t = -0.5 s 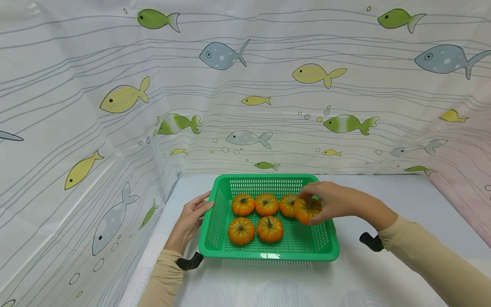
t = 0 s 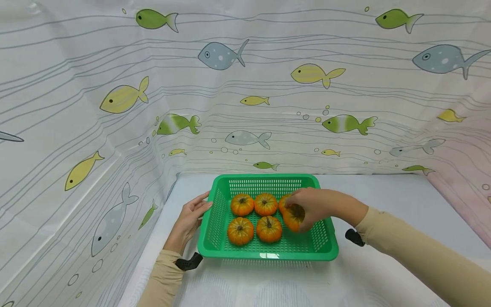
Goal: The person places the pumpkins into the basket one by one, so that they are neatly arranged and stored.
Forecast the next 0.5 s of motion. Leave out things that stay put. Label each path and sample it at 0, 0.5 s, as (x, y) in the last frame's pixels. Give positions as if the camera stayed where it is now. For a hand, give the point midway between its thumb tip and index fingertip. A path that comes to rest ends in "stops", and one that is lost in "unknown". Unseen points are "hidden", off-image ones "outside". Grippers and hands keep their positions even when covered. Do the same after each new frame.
small orange pumpkin: (295, 217) (293, 227)

